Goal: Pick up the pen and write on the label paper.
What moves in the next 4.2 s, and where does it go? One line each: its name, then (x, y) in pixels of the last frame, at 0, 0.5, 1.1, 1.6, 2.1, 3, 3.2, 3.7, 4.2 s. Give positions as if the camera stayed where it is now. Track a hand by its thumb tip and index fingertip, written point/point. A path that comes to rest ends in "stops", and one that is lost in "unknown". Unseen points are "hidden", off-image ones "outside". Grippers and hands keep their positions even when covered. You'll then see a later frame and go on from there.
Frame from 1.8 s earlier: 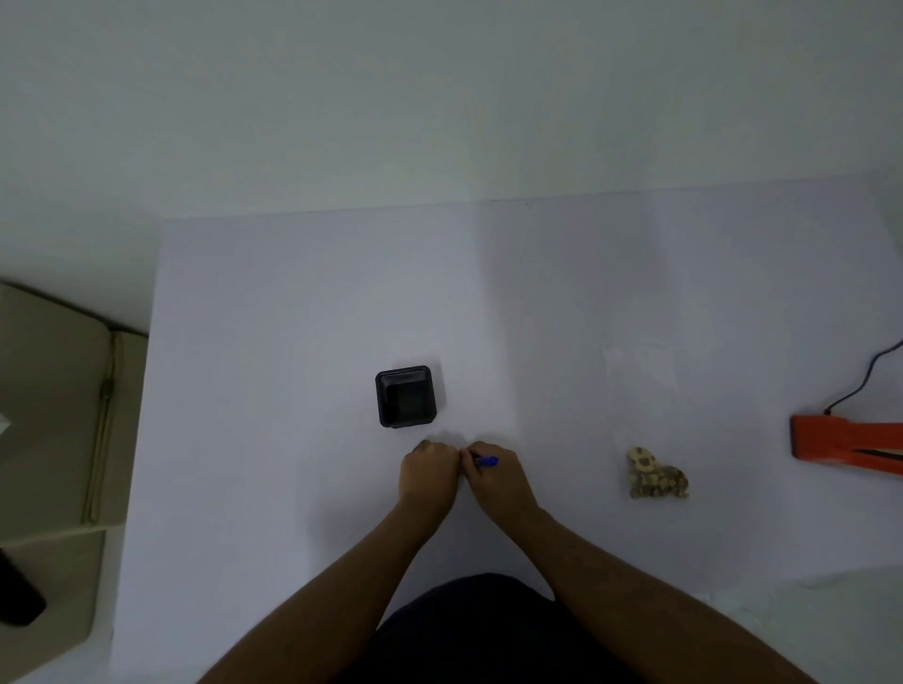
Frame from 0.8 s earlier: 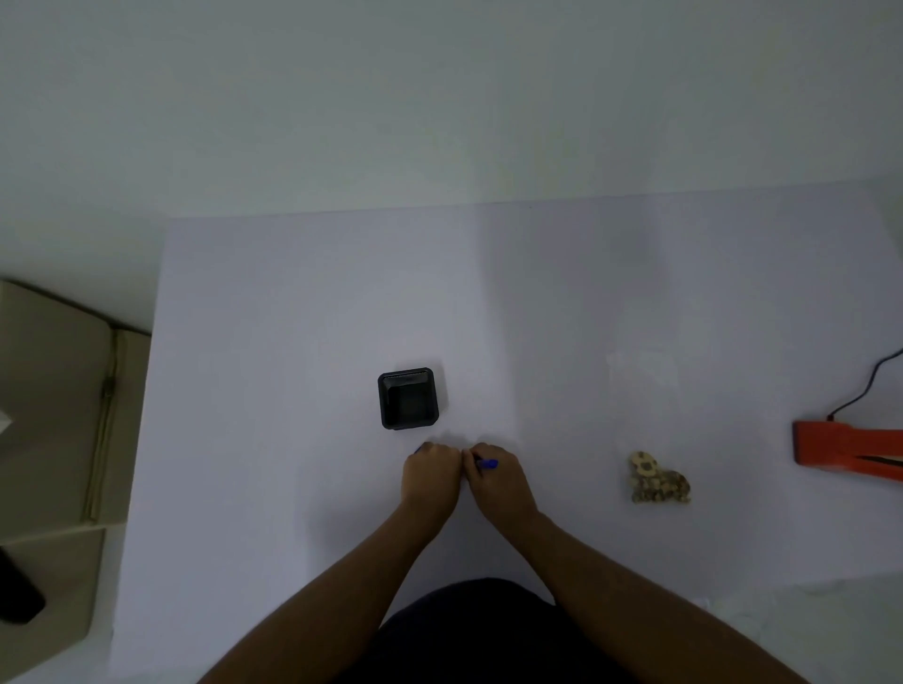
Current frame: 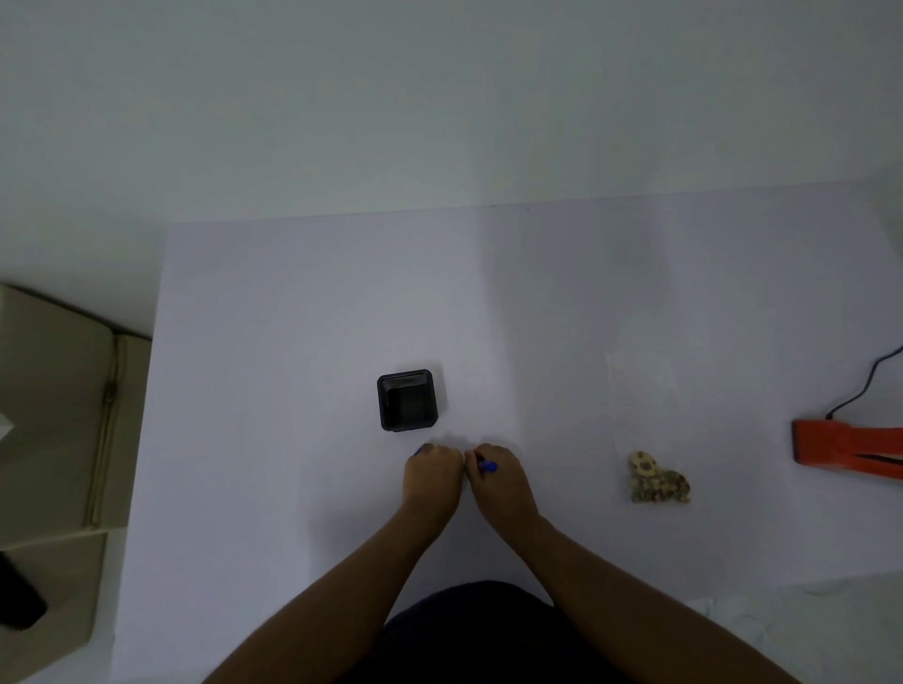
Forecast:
left hand: (446, 464)/(448, 471) (448, 465)/(450, 473) (443, 464)/(448, 471) (444, 466)/(448, 475) (445, 465)/(448, 472) (444, 468)/(446, 475) (446, 466)/(447, 474) (443, 462)/(441, 467) (402, 478)/(403, 480)

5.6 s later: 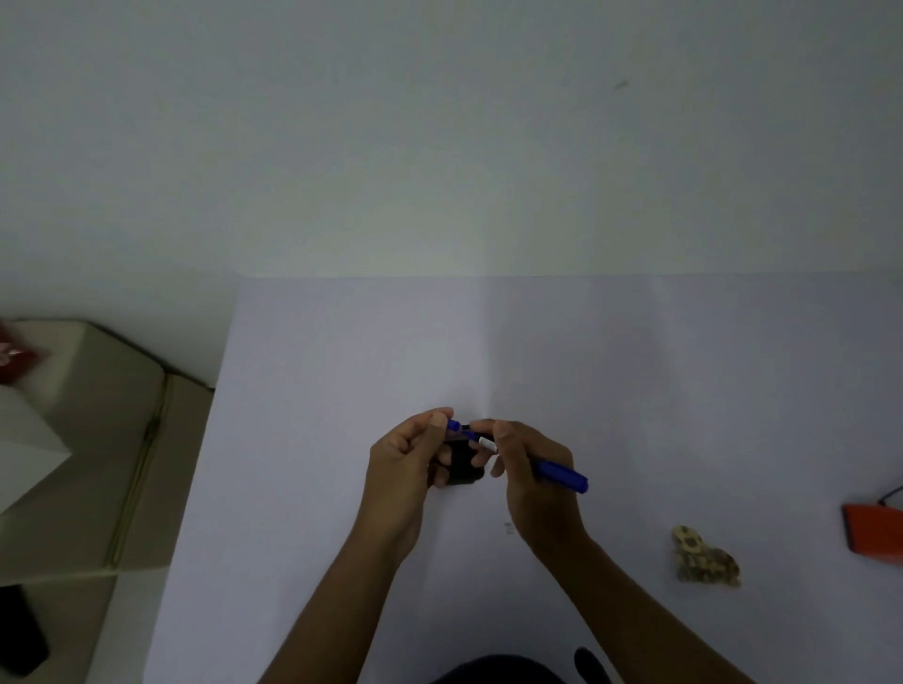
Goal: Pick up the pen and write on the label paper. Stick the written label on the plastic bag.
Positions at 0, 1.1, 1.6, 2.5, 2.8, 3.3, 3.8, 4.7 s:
blue pen: (519, 456) (545, 394) (441, 415) (442, 448) (447, 410) (434, 355) stops
small blue pen cap: (453, 424) (482, 402) (402, 401) hidden hidden hidden hidden hidden
black mesh pen holder: (460, 460) (460, 460) (460, 460) (452, 449) (450, 413) (443, 363) stops
left hand: (438, 416)/(454, 414) (466, 387)/(486, 422) (393, 384)/(396, 407) (431, 418)/(421, 439) (438, 382)/(432, 394) (454, 376)/(446, 372) (534, 525)/(518, 527) (519, 530)/(518, 521)
right hand: (507, 429)/(480, 429) (507, 356)/(506, 393) (489, 410)/(488, 423) (480, 450)/(477, 459) (475, 416)/(472, 425) (490, 390)/(483, 391) (563, 538)/(550, 516) (550, 560)/(538, 530)

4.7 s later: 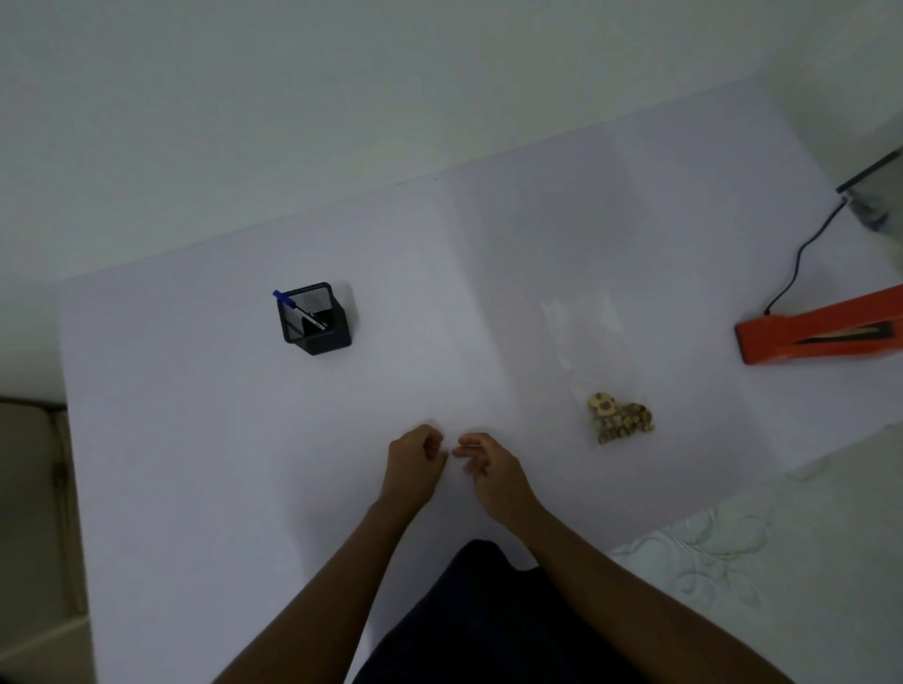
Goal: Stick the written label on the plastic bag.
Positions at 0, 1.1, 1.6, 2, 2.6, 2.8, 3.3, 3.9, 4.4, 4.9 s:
small white written label: hidden (450, 463) (449, 462) (443, 464) (442, 464) (434, 459) (479, 407) (600, 357) (609, 376) (600, 371)
white label backing strip: hidden hidden hidden hidden hidden (423, 432) (438, 459) stops
left hand: (444, 453)/(441, 444) (432, 458)/(440, 449) (443, 466)/(443, 449) (447, 469)/(445, 451) (432, 448)/(438, 447) (415, 434)/(417, 424) (466, 400)/(470, 389) (587, 356)/(590, 341) (600, 379)/(597, 388) (586, 375)/(590, 382)
right hand: (480, 469)/(461, 446) (480, 470)/(462, 450) (461, 464)/(460, 447) (457, 467)/(456, 447) (456, 466)/(457, 445) (446, 453)/(455, 453) (480, 406)/(469, 414) (600, 364)/(593, 361) (615, 375)/(615, 371) (604, 369)/(607, 364)

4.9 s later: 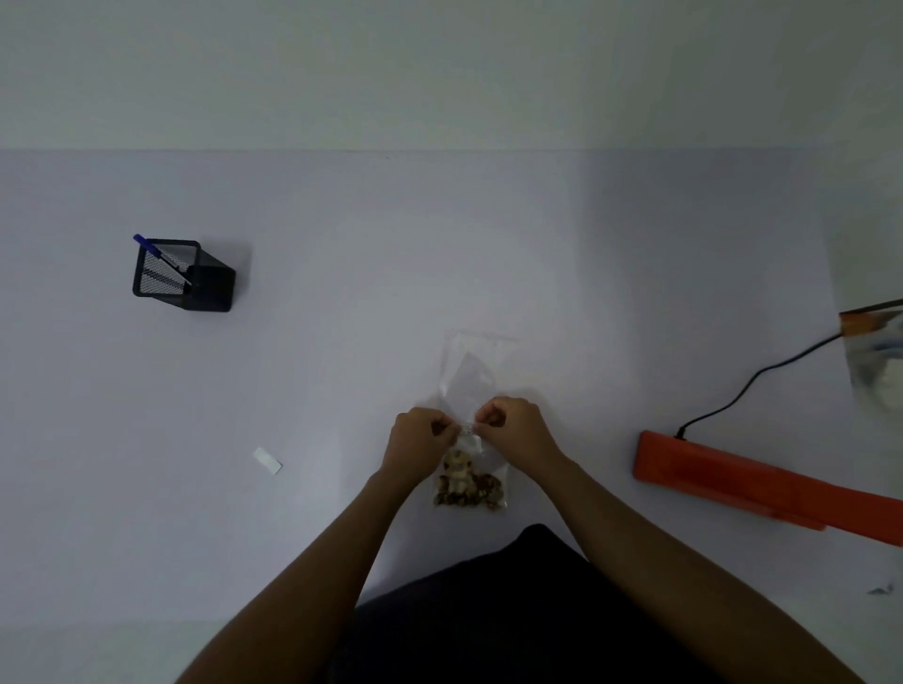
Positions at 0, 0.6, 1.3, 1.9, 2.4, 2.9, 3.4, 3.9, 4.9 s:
small white written label: (467, 430) (468, 431) (471, 429) (472, 429) (466, 431) (460, 409) (426, 274) stops
clear plastic bag of cookies: (473, 444) (473, 444) (473, 444) (473, 444) (473, 444) (463, 423) (427, 290) stops
orange heat sealer: (751, 484) (751, 484) (751, 484) (751, 484) (751, 484) (751, 484) (751, 484) (751, 484) (720, 467)
left hand: (455, 428)/(456, 437) (461, 426)/(453, 440) (454, 426)/(442, 433) (458, 420)/(439, 431) (439, 422)/(437, 431) (433, 448)/(430, 442) (397, 323)/(387, 302) (409, 325)/(391, 306) (731, 481)/(681, 462)
right hand: (475, 428)/(481, 425) (479, 428)/(484, 428) (486, 426)/(500, 430) (492, 422)/(500, 427) (511, 427)/(514, 424) (485, 447)/(487, 436) (453, 319)/(453, 292) (458, 310)/(473, 274) (754, 568)/(775, 542)

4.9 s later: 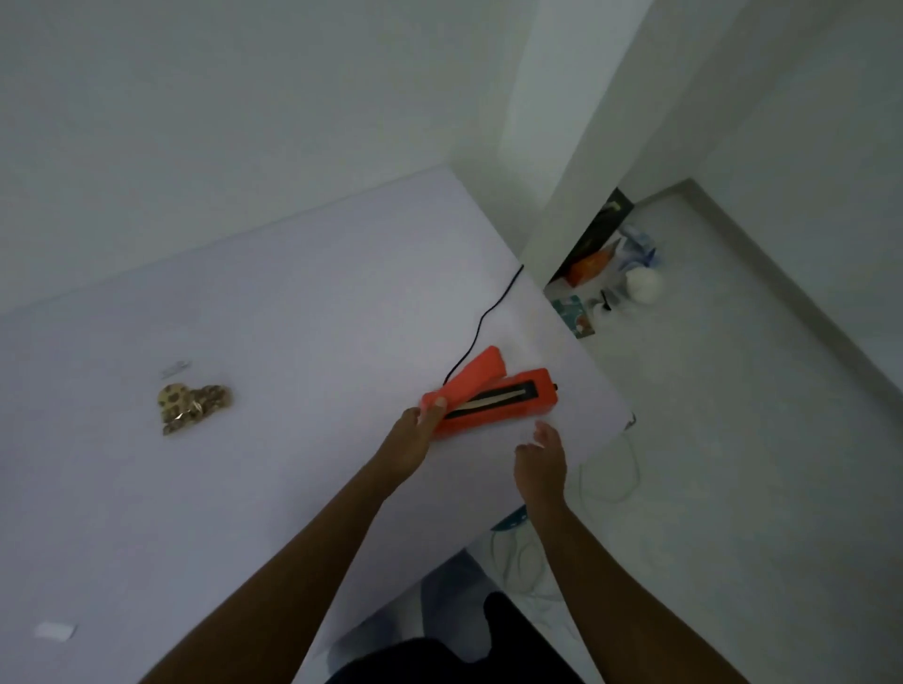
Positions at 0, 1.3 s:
orange heat sealer: (490, 396) (408, 274)
left hand: (439, 395)/(430, 404) (373, 256)/(361, 290)
right hand: (524, 452)/(533, 427) (470, 304)/(451, 284)

